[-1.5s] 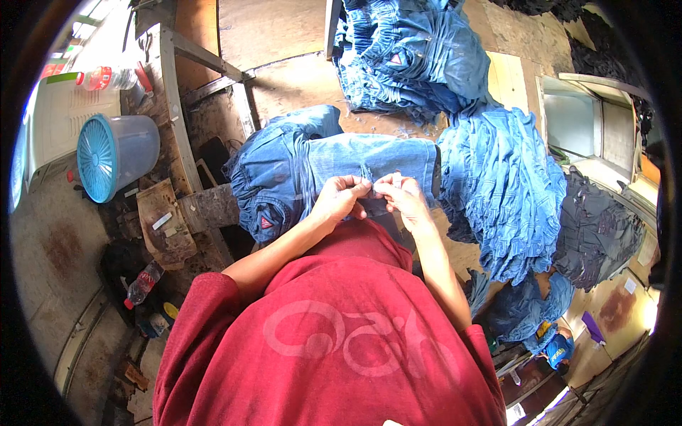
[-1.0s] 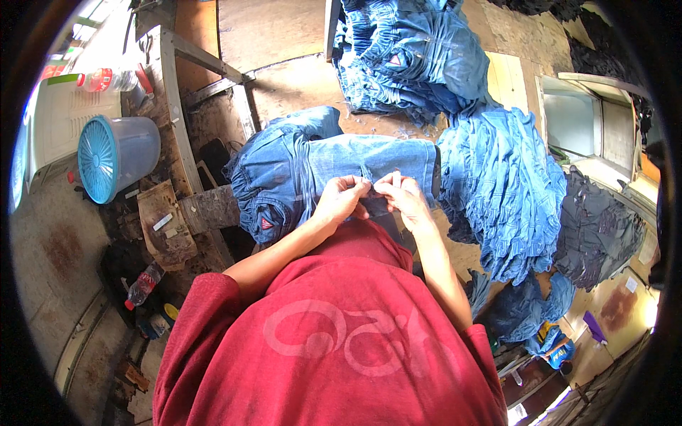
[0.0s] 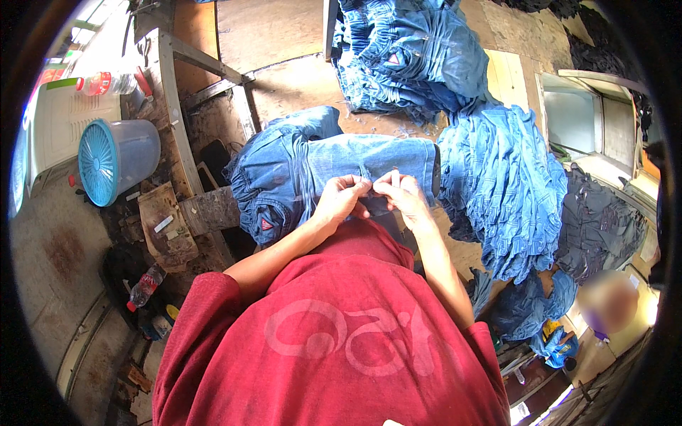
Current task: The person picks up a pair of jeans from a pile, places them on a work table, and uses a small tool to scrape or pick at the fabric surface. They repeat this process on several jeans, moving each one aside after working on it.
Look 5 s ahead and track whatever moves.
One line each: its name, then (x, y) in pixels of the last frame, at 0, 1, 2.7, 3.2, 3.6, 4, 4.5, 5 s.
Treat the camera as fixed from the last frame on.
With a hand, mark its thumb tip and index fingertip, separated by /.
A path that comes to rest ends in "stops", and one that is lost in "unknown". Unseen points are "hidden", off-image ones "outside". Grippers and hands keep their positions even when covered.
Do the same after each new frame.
blue denim jeans: (314, 171) (315, 171) (313, 170) (307, 169) (302, 167) (298, 170) (328, 175) (326, 184)
small scraping blade: (373, 187) (374, 187) (371, 168) hidden hidden hidden hidden hidden
left hand: (368, 181)/(371, 189) (367, 181)/(370, 189) (367, 178)/(366, 185) (347, 174)/(342, 133) (344, 168)/(344, 133) (353, 209)/(347, 136) (349, 190)/(344, 133) (356, 151)/(353, 145)
right hand: (375, 185)/(376, 186) (376, 184)/(377, 185) (370, 164)/(375, 173) (365, 177)/(369, 177) (376, 171)/(377, 171) (377, 162)/(389, 150) (379, 138)/(403, 128) (398, 145)/(397, 141)

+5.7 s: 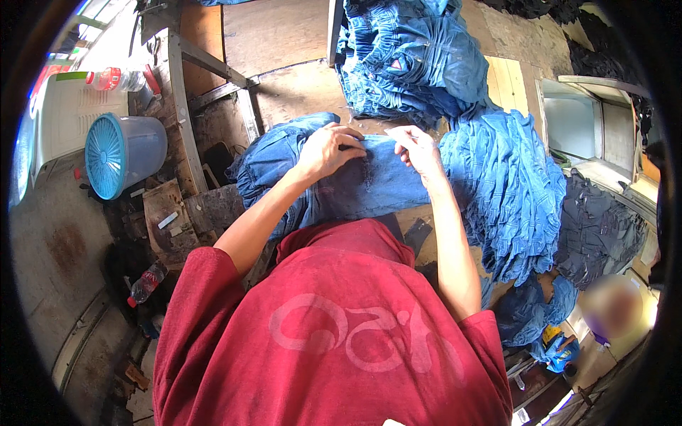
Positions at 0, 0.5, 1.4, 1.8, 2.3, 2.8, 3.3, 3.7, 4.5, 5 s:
left hand: (363, 154)/(358, 147) (364, 169)/(364, 146) (365, 168)/(364, 144) (358, 141)/(352, 141) (362, 159)/(360, 137) (357, 135)/(352, 137) (364, 158)/(361, 154) (361, 142)/(355, 144) (253, 135)/(251, 150) (259, 186)/(255, 178)
right hand: (393, 133)/(391, 136) (394, 133)/(390, 136) (393, 139)/(394, 143) (377, 142)/(377, 151) (388, 143)/(390, 149) (373, 143)/(373, 152) (390, 143)/(389, 148) (372, 142)/(370, 151) (423, 183)/(434, 184) (440, 177)/(447, 187)

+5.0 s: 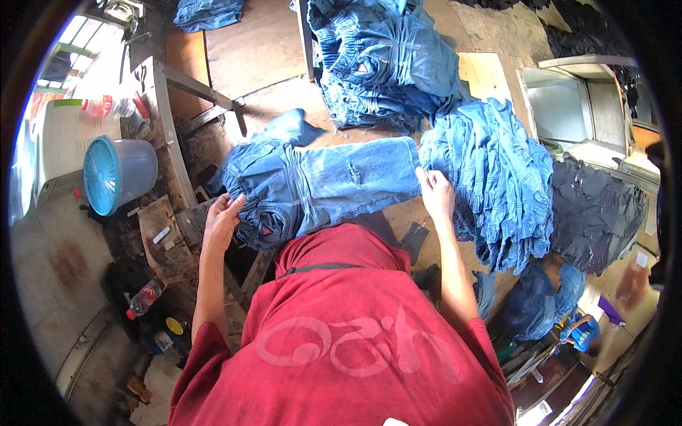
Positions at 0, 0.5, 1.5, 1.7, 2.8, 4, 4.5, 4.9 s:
blue denim jeans: (311, 183) (300, 184) (317, 185) (323, 175) (519, 131) (394, 50) stops
blue denim jeans: hidden hidden hidden hidden hidden (520, 171) (550, 184) (598, 117)
small scraping blade: hidden hidden hidden hidden (626, 123) (551, 200) (598, 189) hidden
left hand: (242, 196)/(239, 191) (359, 206)/(340, 146) (237, 183)/(236, 198) (251, 191)/(259, 194) (450, 112)/(445, 109) (294, 81)/(288, 73) (288, 96)/(283, 87) (488, 78)/(479, 68)
right hand: (419, 172)/(428, 181) (419, 179)/(425, 181) (434, 163)/(435, 170) (436, 149)/(438, 158) (621, 108)/(616, 124) (540, 203)/(551, 198) (590, 182)/(594, 184) unknown

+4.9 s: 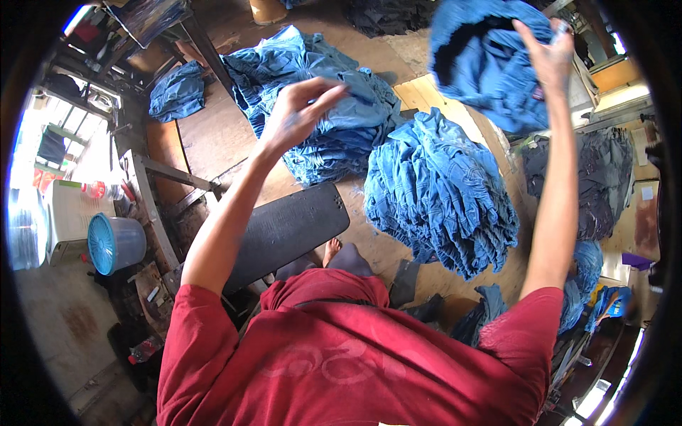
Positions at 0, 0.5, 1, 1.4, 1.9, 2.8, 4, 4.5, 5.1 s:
blue denim jeans: (492, 66) (322, 132) (321, 215) (276, 241) (270, 239) (274, 230) (265, 227) stops
left hand: (340, 96)/(341, 91) (286, 146)/(290, 146) (275, 208)/(279, 204) (192, 238)/(196, 243) (253, 243)/(245, 231) (250, 175)/(251, 177) (261, 189)/(253, 180) (256, 191)/(251, 170) (218, 166)/(232, 168)
right hand: (517, 18)/(545, 15) (354, 203)/(356, 191) (315, 287)/(320, 272) (251, 316)/(254, 298) (338, 227)/(360, 221) (360, 208)/(375, 207) (313, 230)/(324, 220) (285, 175)/(294, 187) (276, 163)/(281, 170)

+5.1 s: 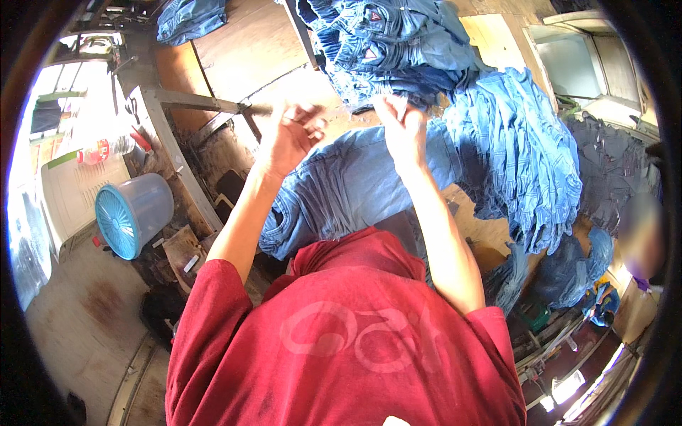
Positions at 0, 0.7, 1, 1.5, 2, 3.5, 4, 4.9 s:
small scraping blade: hidden hidden hidden hidden (354, 167) (366, 195) (358, 165) (365, 189)
left hand: (285, 99)/(306, 102) (355, 145)/(339, 139) (347, 165)/(330, 156) (354, 152)/(343, 144) (355, 150)/(347, 144) stops
right hand: (374, 102)/(378, 111) (432, 111)/(438, 103) (450, 150)/(466, 141) (454, 155)/(459, 153) (359, 178)/(358, 167) (367, 202)/(366, 191) (360, 176)/(358, 167) (368, 193)/(365, 182)

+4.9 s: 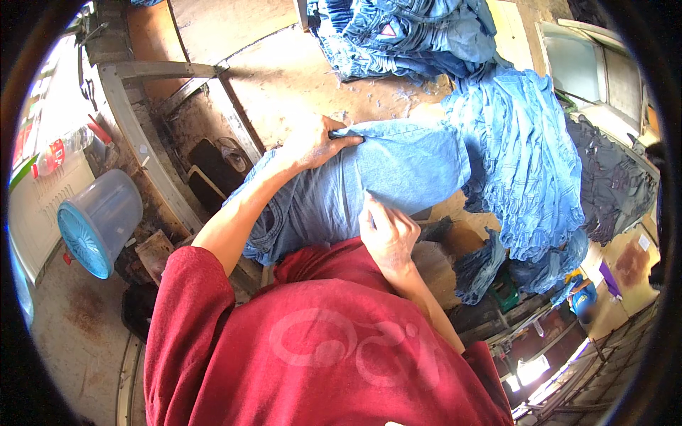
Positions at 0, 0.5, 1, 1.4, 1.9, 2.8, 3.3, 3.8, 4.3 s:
small scraping blade: (367, 195) (365, 181) (366, 181) (370, 174) (371, 177) (369, 182) (368, 184) (362, 184) (362, 194)
left hand: (360, 140)/(346, 132) (357, 141)/(344, 133) (358, 138)/(346, 133) (358, 139)/(344, 136) (360, 137)/(346, 134) (358, 140)/(341, 129) (338, 194)/(335, 187) stops
right hand: (369, 199)/(367, 188) (368, 194)/(366, 182) (370, 192)/(368, 185) (371, 186)/(369, 175) (373, 188)/(372, 184) (392, 194)/(394, 184) (371, 182)/(379, 181) (370, 187)/(374, 185) (367, 191)/(366, 198)

